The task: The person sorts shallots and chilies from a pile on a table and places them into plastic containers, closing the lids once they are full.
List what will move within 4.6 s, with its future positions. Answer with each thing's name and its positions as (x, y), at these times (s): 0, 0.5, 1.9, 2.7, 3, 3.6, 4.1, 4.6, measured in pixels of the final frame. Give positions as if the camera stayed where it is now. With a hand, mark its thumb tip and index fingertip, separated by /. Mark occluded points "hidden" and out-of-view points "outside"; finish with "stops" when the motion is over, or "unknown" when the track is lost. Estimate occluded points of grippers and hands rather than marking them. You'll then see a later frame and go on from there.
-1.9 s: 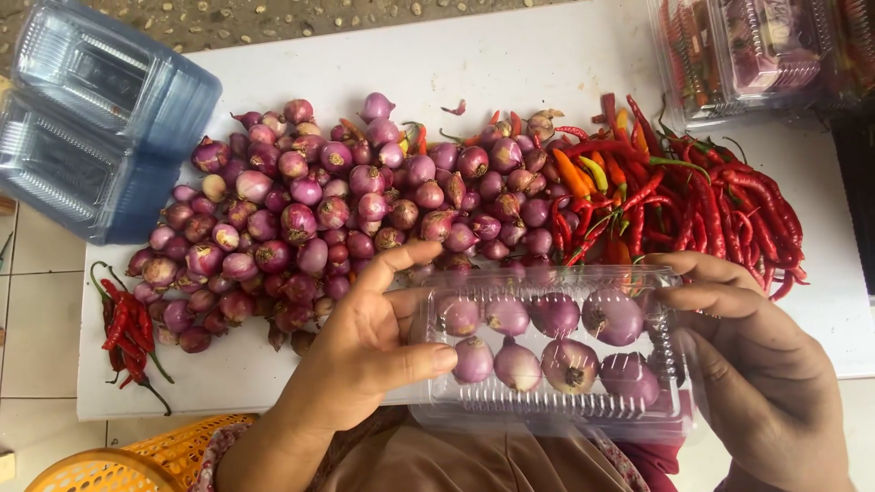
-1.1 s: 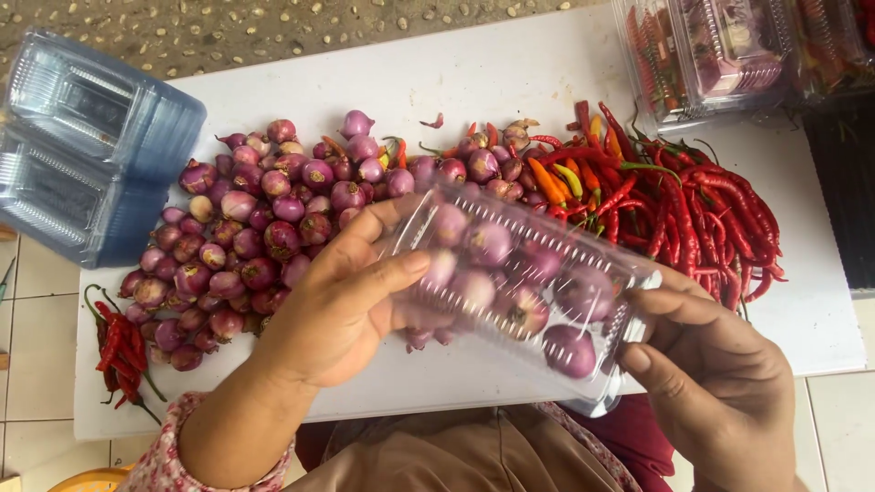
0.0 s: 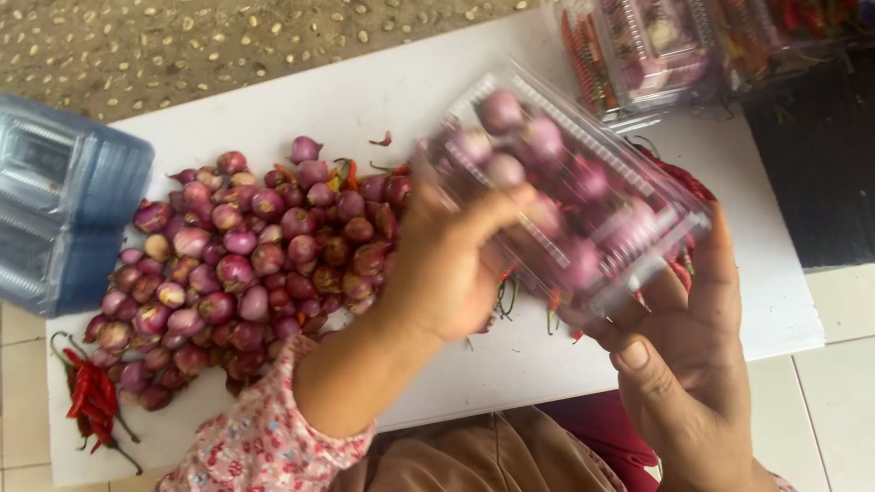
clear plastic clamshell container: (561, 195) (584, 237) (489, 54) (513, 58) (514, 59) (514, 60) (515, 67) (515, 67)
left hand: (522, 200)/(491, 134) (418, 155)/(484, 173) (496, 47)/(467, 53) (516, 58)/(442, 32) (517, 54)/(442, 38) (506, 77)/(443, 30) (503, 73)/(460, 16) (336, 176)/(331, 161)
right hand: (628, 348)/(713, 207) (694, 272)/(697, 173) (768, 298)/(756, 251) (761, 327)/(736, 277) (737, 310)/(732, 269) (722, 302)/(717, 273) (685, 300)/(678, 280) (445, 344)/(436, 322)

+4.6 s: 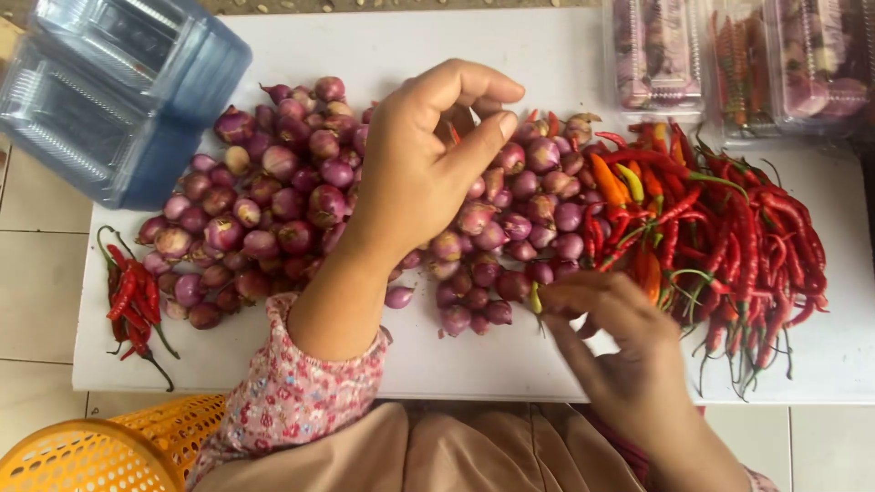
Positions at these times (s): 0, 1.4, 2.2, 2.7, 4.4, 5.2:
clear plastic clamshell container: (98, 82) (98, 82) (88, 111) (81, 130) (8, 130) (478, 207)
light purple shallot: (398, 297) hidden (377, 283) (353, 292) (360, 291) (694, 257)
left hand: (511, 119)/(516, 101) outside/(19, 206) outside/(41, 163) (195, 52)/(152, 33) (109, 31)/(134, 42) (439, 163)/(436, 203)
right hand: (547, 322)/(543, 297) (361, 323)/(342, 309) (373, 307)/(377, 274) (354, 308)/(341, 287) (359, 312)/(350, 286) (624, 283)/(649, 267)

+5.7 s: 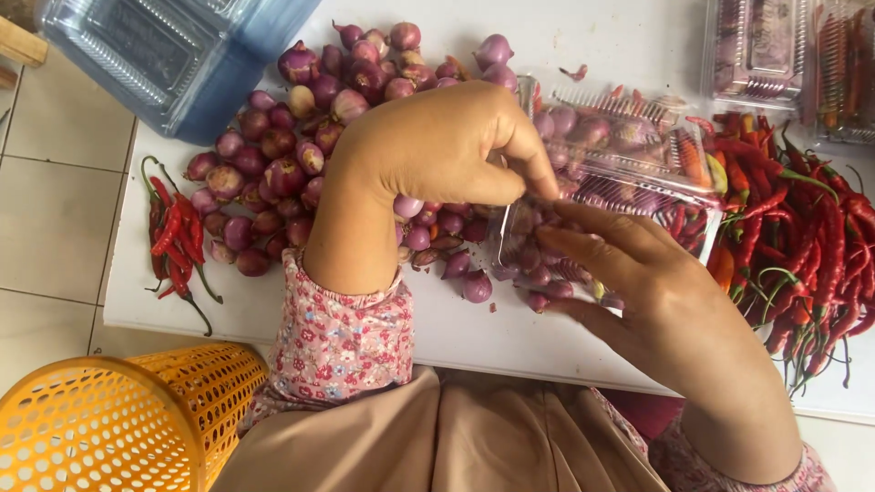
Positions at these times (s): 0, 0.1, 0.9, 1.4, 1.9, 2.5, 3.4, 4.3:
clear plastic clamshell container: (612, 184) (603, 187) (612, 153) (610, 156) (607, 152) (596, 150) (572, 195) (653, 146)
light purple shallot: (711, 249) (692, 248) (564, 240) (560, 240) (559, 241) hidden hidden (689, 223)
round purple shallot: (476, 286) (476, 286) (476, 286) hidden hidden hidden (534, 298) (636, 234)
left hand: (508, 184)/(555, 200) (545, 166)/(571, 159) (516, 124)/(594, 96) (515, 122)/(571, 95) (510, 121)/(571, 91) (502, 121)/(561, 93) (531, 96)/(501, 132) (591, 122)/(601, 82)
right hand: (551, 304)/(544, 232) (563, 279)/(542, 244) (578, 280)/(554, 248) (461, 319)/(438, 294) (451, 305)/(442, 283) (518, 298)/(527, 205) (530, 323)/(494, 293) (635, 270)/(596, 231)

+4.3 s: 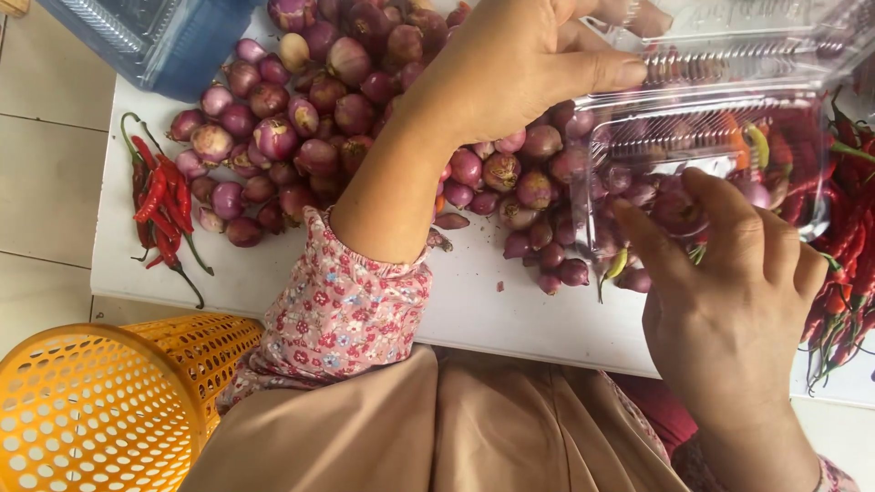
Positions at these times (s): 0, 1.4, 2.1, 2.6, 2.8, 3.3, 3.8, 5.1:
clear plastic clamshell container: (711, 102) (732, 114) (730, 115) (733, 111) (735, 112) (728, 115) (726, 115) (733, 106)
light purple shallot: (745, 195) (728, 216) (725, 212) (726, 211) (727, 214) (723, 215) (723, 215) (731, 207)
round purple shallot: (673, 208) (617, 212) stops
left hand: (637, 73)/(655, 22) (647, 66)/(616, 83) (644, 62)/(620, 73) (634, 66)/(616, 77) (641, 63)/(615, 68) (643, 70)/(617, 74) (643, 71)/(625, 53) (633, 63)/outside
right hand: (667, 247)/(628, 203) (416, 282)/(407, 266) (392, 264)/(384, 271) (373, 283)/(386, 266) (384, 291)/(404, 265) (446, 286)/(437, 260) (434, 302)/(460, 263) (639, 223)/(644, 234)

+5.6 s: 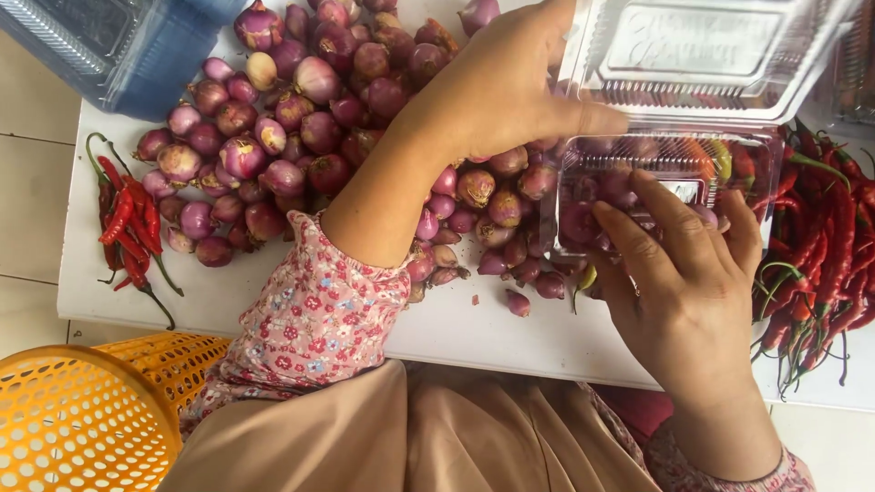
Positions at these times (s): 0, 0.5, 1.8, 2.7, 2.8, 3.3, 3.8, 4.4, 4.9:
clear plastic clamshell container: (680, 128) (681, 123) (688, 120) (682, 121) (680, 123) (680, 121) (696, 116) stops
pair of small shallots: hidden hidden (534, 282) (544, 290) (543, 290) (557, 288) (691, 190) (672, 199) (672, 198)
left hand: (622, 132)/(636, 34) (591, 127)/(610, 3) (594, 121)/(600, 47) (592, 122)/(597, 50) (591, 122)/(596, 49) (590, 120)/(593, 47) (587, 123)/(601, 46) stops
right hand: (593, 239)/(605, 206) (517, 322)/(524, 290) (525, 313)/(507, 290) (521, 317)/(520, 303) (523, 314)/(523, 303) (531, 313)/(534, 299) (662, 195)/(679, 180) (535, 311)/(509, 276) (500, 307)/(480, 272)

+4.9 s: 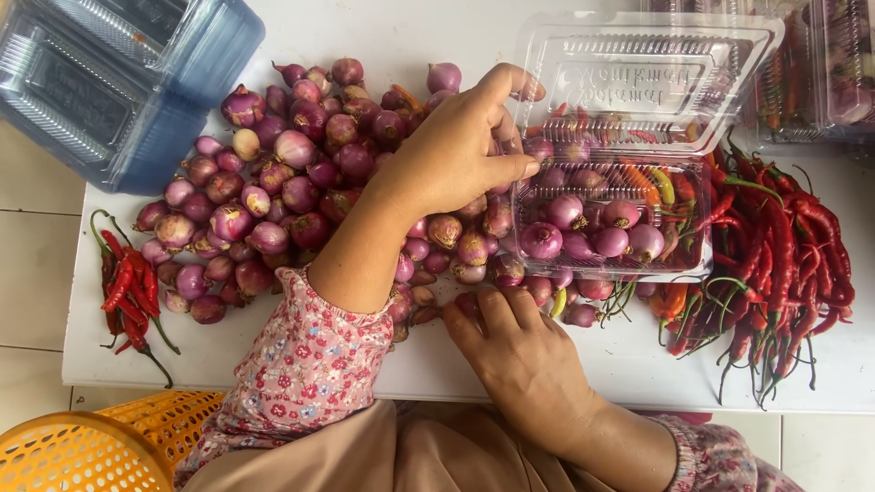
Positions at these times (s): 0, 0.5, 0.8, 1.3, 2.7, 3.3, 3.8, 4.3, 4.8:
small purple shallot: (468, 303) (575, 245) (654, 203) (645, 193) (644, 194) (644, 195) (644, 196) (643, 197) hidden
dark red shallot: (536, 288) (536, 288) (536, 288) (536, 288) (536, 288) (536, 288) (536, 288) (520, 300) (604, 191)
right hand: (478, 339)/(455, 308) (536, 317)/(518, 276) (678, 209)/(656, 186) (579, 293)/(574, 277) (464, 331)/(444, 314) (525, 221)/(533, 190) (515, 324)/(529, 308) (530, 328)/(505, 313) (627, 218)/(613, 192)

